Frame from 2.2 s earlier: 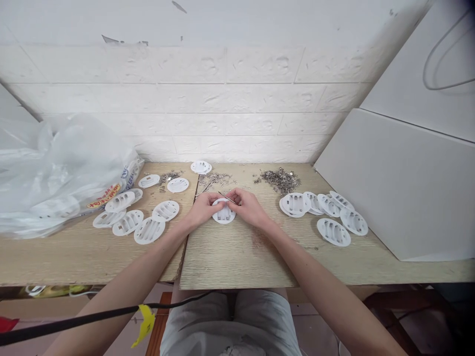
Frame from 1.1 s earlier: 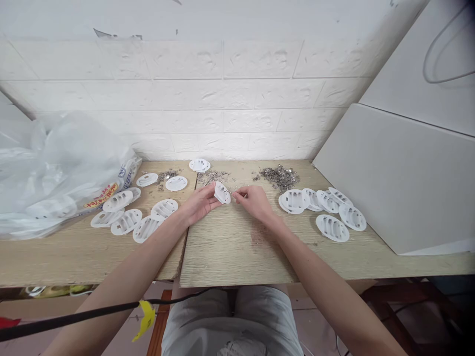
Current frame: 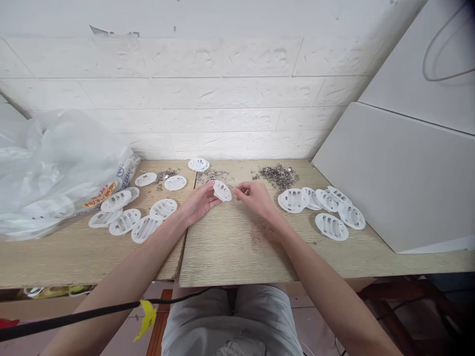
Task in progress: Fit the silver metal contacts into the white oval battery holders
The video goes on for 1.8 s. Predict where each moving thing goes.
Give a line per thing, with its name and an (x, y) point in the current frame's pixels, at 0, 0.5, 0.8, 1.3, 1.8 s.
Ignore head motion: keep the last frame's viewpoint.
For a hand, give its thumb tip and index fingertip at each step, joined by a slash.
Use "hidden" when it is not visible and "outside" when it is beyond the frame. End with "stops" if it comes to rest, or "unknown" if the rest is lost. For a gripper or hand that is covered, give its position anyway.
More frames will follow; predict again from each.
white oval battery holder: (223, 191) (225, 204) (224, 204) (228, 215) (228, 216)
left hand: (217, 182)/(222, 185) (228, 197)/(228, 192) (227, 197)/(225, 195) (229, 208)/(229, 208) (229, 210)/(228, 211)
right hand: (233, 190)/(232, 196) (230, 196)/(231, 195) (228, 196)/(226, 194) (234, 207)/(236, 207) (233, 211)/(235, 208)

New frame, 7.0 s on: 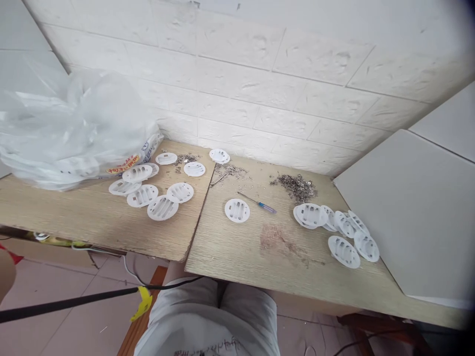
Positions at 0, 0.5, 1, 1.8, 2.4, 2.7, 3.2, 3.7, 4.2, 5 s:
white oval battery holder: (237, 210) (237, 210) (237, 210) (237, 210) (237, 210) (237, 210) (237, 210) (237, 210) (238, 200) (250, 193)
small blue-handled screwdriver: (260, 204) (249, 198) (240, 190) (241, 187) (246, 184) (248, 187) (243, 186) (247, 187) (248, 194) (255, 183)

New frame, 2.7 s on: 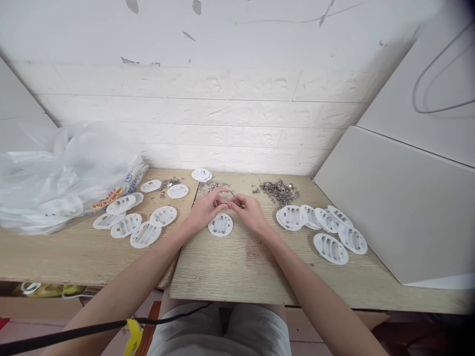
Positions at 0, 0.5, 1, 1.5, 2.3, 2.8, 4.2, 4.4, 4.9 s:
white oval battery holder: (220, 224) (220, 224) (220, 224) (219, 214) (228, 205) (229, 206) (225, 208) stops
left hand: (227, 205)/(230, 193) (228, 204)/(229, 191) (223, 215)/(225, 206) (225, 204)/(223, 204) (224, 194)/(229, 197) (227, 197)/(230, 199) (226, 193)/(230, 203) (225, 192)/(229, 203) (223, 191)/(226, 200)
right hand: (228, 202)/(230, 208) (227, 201)/(227, 206) (230, 203)/(232, 210) (225, 207)/(226, 211) (235, 196)/(235, 199) (234, 197)/(236, 201) (231, 202)/(237, 210) stops

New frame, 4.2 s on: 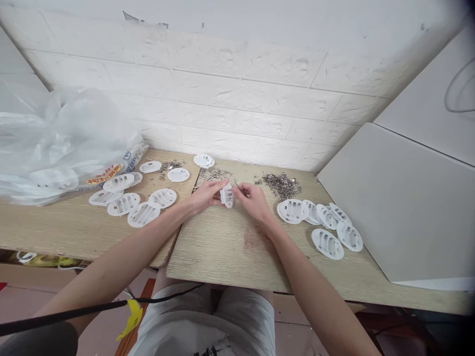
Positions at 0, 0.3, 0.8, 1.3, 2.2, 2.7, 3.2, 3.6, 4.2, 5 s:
white oval battery holder: (227, 195) (226, 196) (224, 194) (223, 195) (220, 196) stops
small blue-handled screwdriver: (242, 190) (242, 190) (238, 191) (237, 192) (236, 195) (237, 195) (232, 199) (229, 198) (229, 197) (233, 199)
right hand: (234, 189)/(239, 199) (235, 190)/(238, 197) (239, 189)/(238, 198) (238, 192)/(233, 195) (235, 195)/(232, 199) (236, 196)/(232, 199) (233, 199)/(230, 202) (231, 200)/(229, 204) (229, 197)/(228, 202) (233, 199)/(229, 203)

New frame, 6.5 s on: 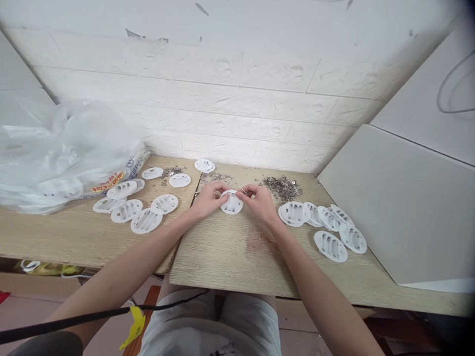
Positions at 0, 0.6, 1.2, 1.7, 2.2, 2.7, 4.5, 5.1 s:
white oval battery holder: (232, 202) (230, 204) (226, 223) (224, 225) (234, 217) (302, 208) (245, 179) (238, 184)
small blue-handled screwdriver: (246, 193) (253, 190) (250, 192) (242, 197) (256, 201) stops
stack of white oval battery holders: (294, 214) (294, 214) (294, 214) (294, 214) (294, 214) (294, 214) (249, 190) (240, 197)
left hand: (230, 195)/(232, 193) (232, 196)/(233, 196) (225, 217)/(226, 219) (223, 219)/(224, 216) (239, 207)/(241, 206) (298, 203)/(299, 204) (247, 175)/(253, 175) (234, 187)/(240, 186)
right hand: (237, 193)/(237, 197) (244, 185)/(243, 195) (239, 189)/(241, 200) (232, 196)/(232, 202) (237, 197)/(234, 199) (231, 196)/(225, 199) (242, 194)/(238, 190) (305, 220)/(299, 200)

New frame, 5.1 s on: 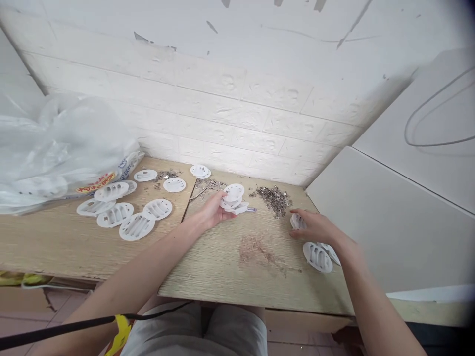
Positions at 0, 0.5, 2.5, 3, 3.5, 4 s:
white oval battery holder: (234, 193) (237, 202) hidden hidden hidden hidden
stack of white oval battery holders: (235, 206) (239, 217) hidden hidden hidden hidden
white oval battery holder: (298, 222) (254, 204) hidden hidden hidden hidden
white oval battery holder: (318, 257) (318, 257) (318, 257) (317, 256) (297, 236) (297, 236)
bunch of white oval battery holders: (332, 251) (332, 251) (332, 251) (327, 234) (310, 226) (315, 227)
left hand: (229, 195)/(235, 194) (237, 205)/(242, 198) (237, 208)/(242, 210) stops
right hand: (294, 231)/(289, 211) (245, 213)/(244, 189) (280, 333)/(270, 321) (316, 241)/(323, 217) (296, 224)/(296, 216) (300, 226)/(298, 217)

